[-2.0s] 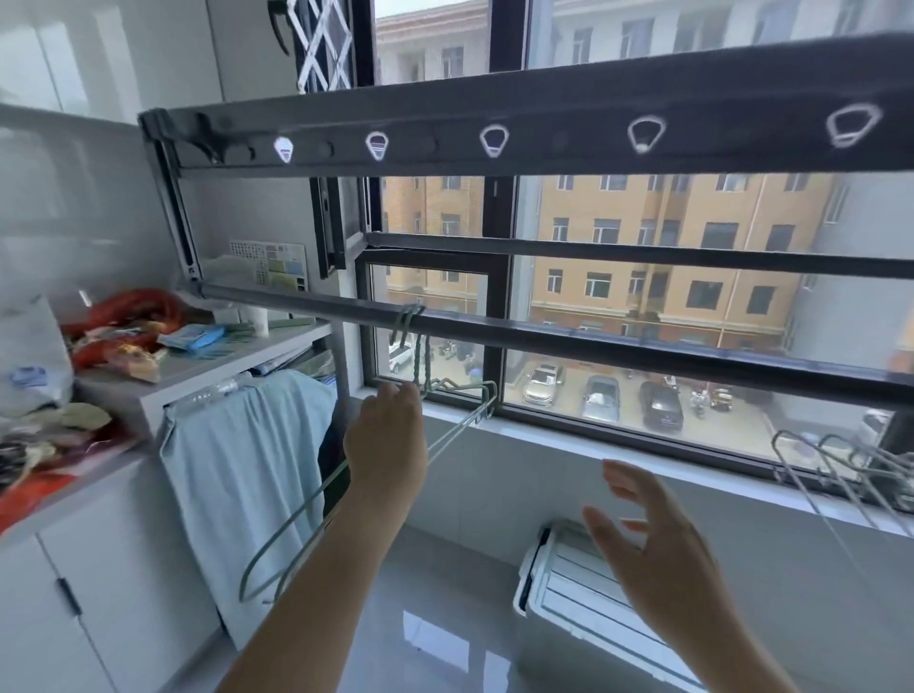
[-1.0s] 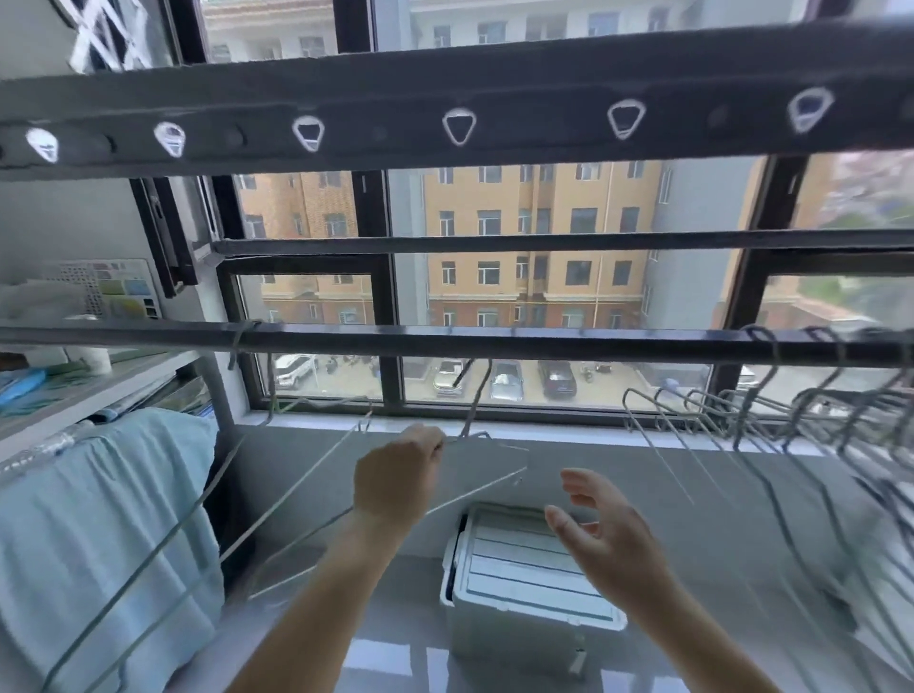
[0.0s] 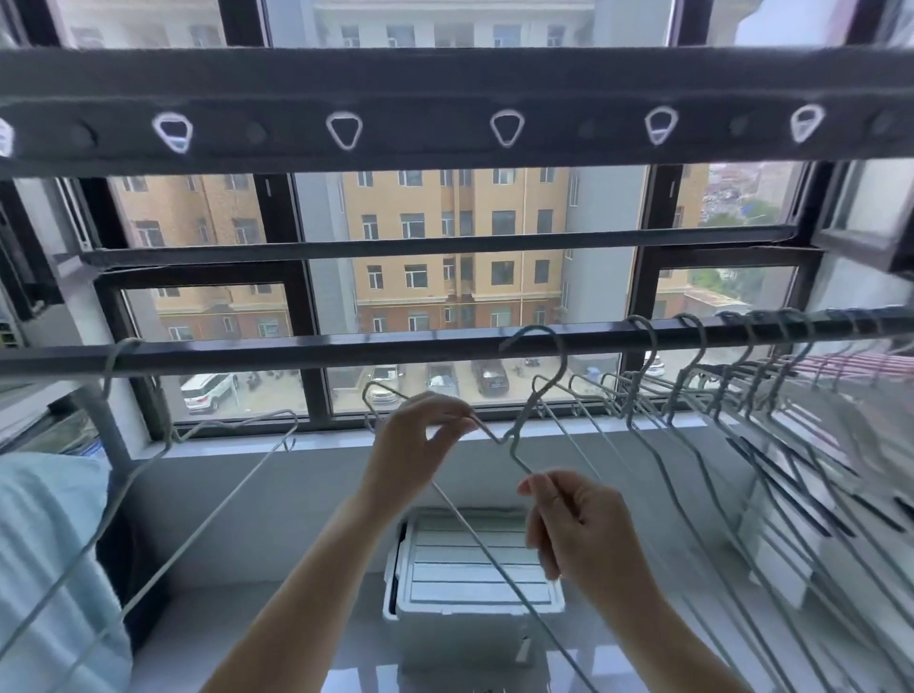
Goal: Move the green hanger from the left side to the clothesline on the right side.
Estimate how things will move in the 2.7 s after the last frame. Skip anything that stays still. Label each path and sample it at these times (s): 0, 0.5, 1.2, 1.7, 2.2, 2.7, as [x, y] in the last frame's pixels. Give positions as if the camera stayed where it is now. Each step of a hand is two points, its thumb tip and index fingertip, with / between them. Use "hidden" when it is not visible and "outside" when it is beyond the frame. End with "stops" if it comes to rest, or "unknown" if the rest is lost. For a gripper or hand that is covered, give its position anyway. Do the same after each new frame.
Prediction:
green wire hanger: [521, 522] [612, 505] [641, 517] hidden hidden hidden
green wire hanger: [121, 543] [121, 543] [121, 543] [102, 554] [127, 488] [252, 547]
left hand: [477, 419]/[478, 411] [571, 418]/[552, 370] [510, 418]/[499, 378] [113, 482]/[83, 464] [143, 421]/[144, 417] [258, 502]/[248, 512]
right hand: [531, 477]/[516, 499] [601, 429]/[583, 453] [548, 453]/[568, 421] [357, 507]/[364, 476] [351, 535]/[362, 503] [372, 524]/[388, 471]

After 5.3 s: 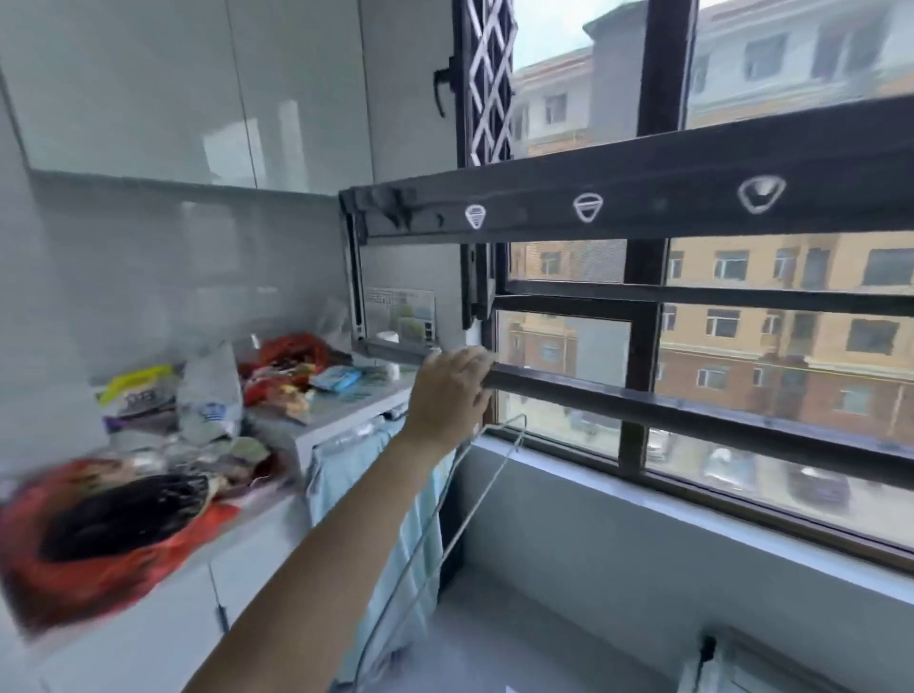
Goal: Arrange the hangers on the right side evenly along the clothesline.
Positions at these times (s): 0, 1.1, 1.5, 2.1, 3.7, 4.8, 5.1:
green wire hanger: hidden hidden hidden hidden [422, 468] [368, 484] [368, 484]

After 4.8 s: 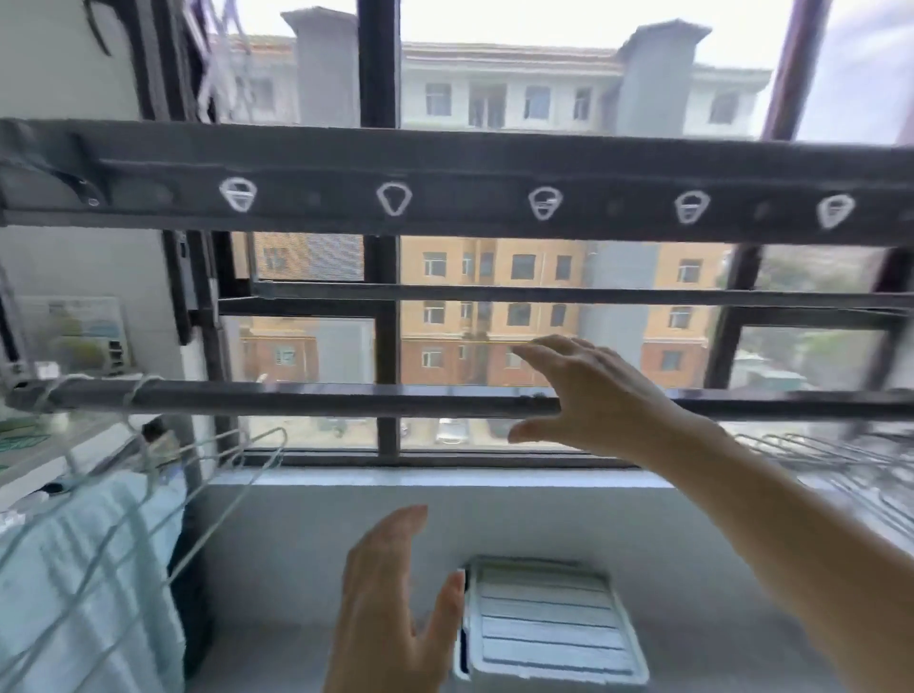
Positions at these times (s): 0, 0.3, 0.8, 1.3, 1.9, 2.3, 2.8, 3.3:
green wire hanger: hidden hidden [871, 553] [578, 562] [225, 566] [158, 604] [135, 587] hidden
left hand: [453, 563]/[424, 499] [751, 568]/[703, 500] [913, 619]/[831, 567] [627, 635]/[596, 581] outside outside outside [480, 615]/[455, 542]
right hand: [496, 432]/[499, 336] [745, 429]/[741, 335] [814, 441]/[795, 396] [555, 438]/[569, 399] [228, 451]/[256, 387] [160, 449]/[204, 403] [139, 452]/[186, 388] [518, 419]/[521, 337]

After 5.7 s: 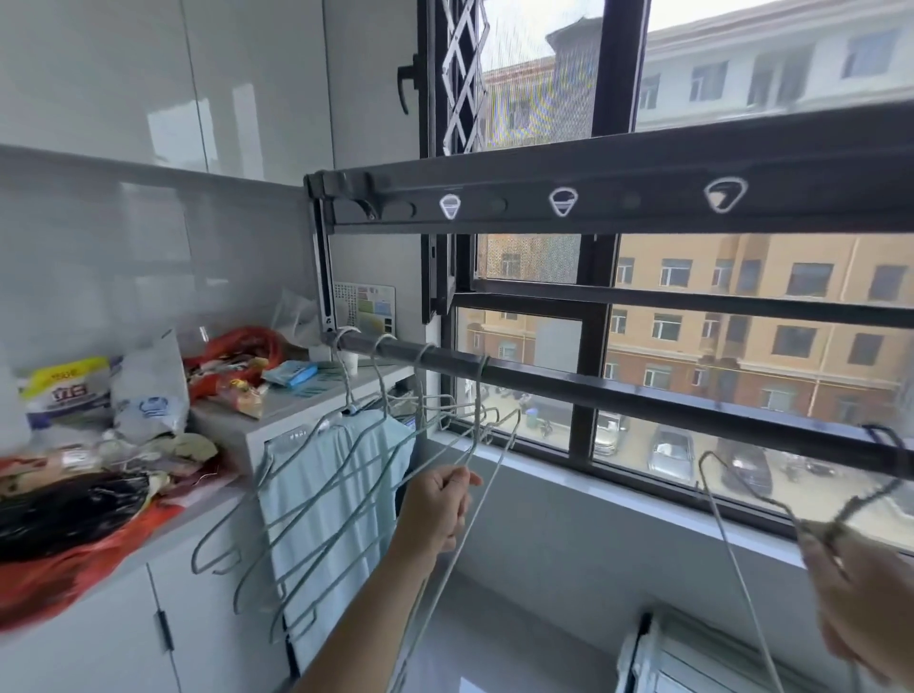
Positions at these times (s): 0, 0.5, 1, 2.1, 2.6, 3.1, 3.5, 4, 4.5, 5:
green wire hanger: hidden [620, 545] [554, 537] hidden hidden [492, 546] stops
green wire hanger: hidden hidden hidden hidden outside outside [752, 665] [611, 599] [588, 589] [570, 572]
green wire hanger: hidden hidden hidden hidden hidden outside outside [830, 653] [771, 633] [714, 616]

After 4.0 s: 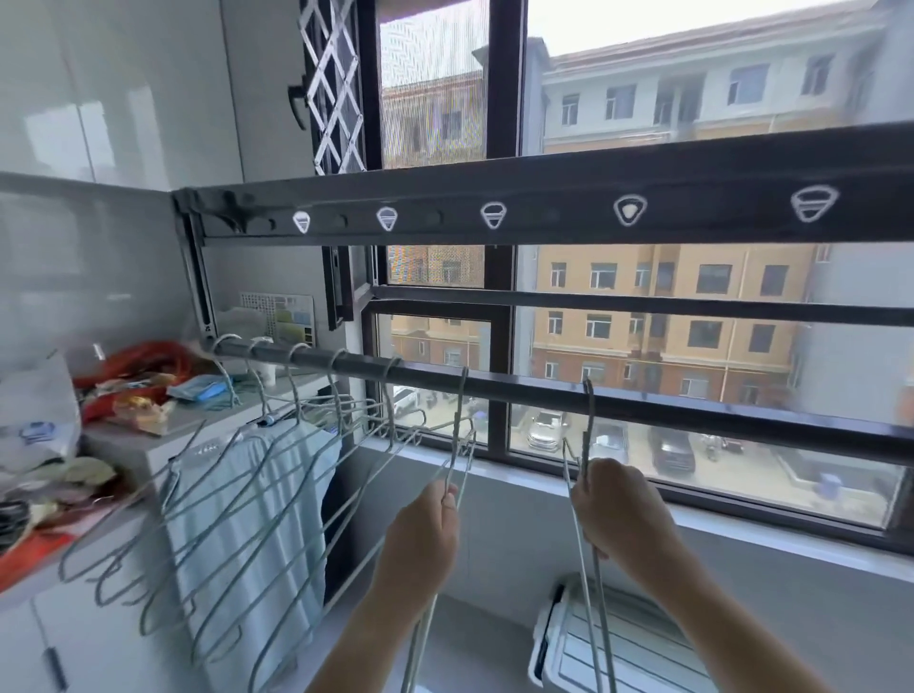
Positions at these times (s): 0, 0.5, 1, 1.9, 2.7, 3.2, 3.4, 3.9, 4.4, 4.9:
green wire hanger: [440, 543] [428, 538] [417, 529] [429, 534] [418, 550] stops
green wire hanger: [590, 557] [554, 549] [519, 545] [510, 549] [494, 561] stops
white hanger with black grips: outside outside outside outside outside outside outside outside outside [772, 584]
left hand: [448, 486]/[456, 491] [433, 479]/[441, 485] [425, 475]/[438, 477] [438, 484]/[448, 479] [456, 495]/[423, 446] outside outside outside outside [743, 578]/[747, 593]
right hand: [587, 484]/[584, 505] [554, 475]/[553, 500] [526, 474]/[514, 492] [517, 468]/[511, 491] [520, 503]/[549, 518] outside outside outside outside outside

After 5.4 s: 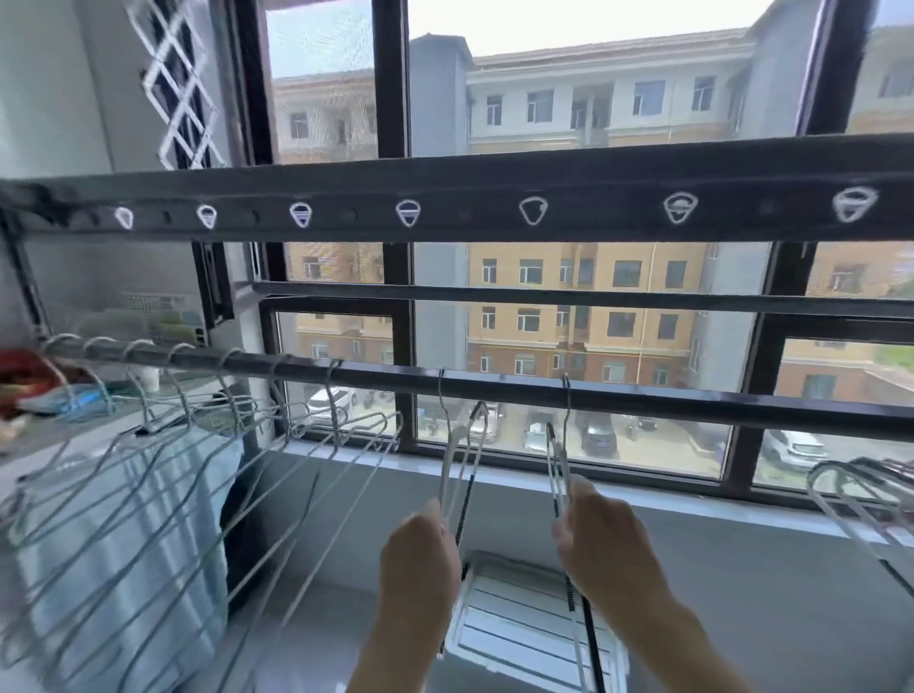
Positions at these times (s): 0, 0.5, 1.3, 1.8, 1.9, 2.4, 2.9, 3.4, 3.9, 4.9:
white hanger with black grips: [450, 514] [402, 508] [372, 506] [376, 534] stops
white hanger with black grips: [568, 529] [498, 518] [459, 518] [467, 539] [478, 540] [452, 537] [432, 534] stops
white hanger with black grips: outside outside outside outside outside outside outside outside outside [580, 554]
white hanger with black grips: outside outside outside outside outside outside outside outside outside [678, 568]
left hand: [434, 506]/[442, 509] [381, 508]/[393, 509] [370, 500]/[371, 499] [490, 492]/[463, 472] [484, 493]/[466, 493] [455, 492]/[453, 516] [454, 489]/[420, 479] outside outside [578, 506]/[585, 524]
right hand: [564, 507]/[564, 484] [497, 499]/[497, 492] [433, 492]/[455, 479] [558, 521]/[587, 486] [601, 529]/[626, 480] [639, 579]/[663, 538] [772, 597]/[752, 592] outside outside [664, 532]/[662, 526]

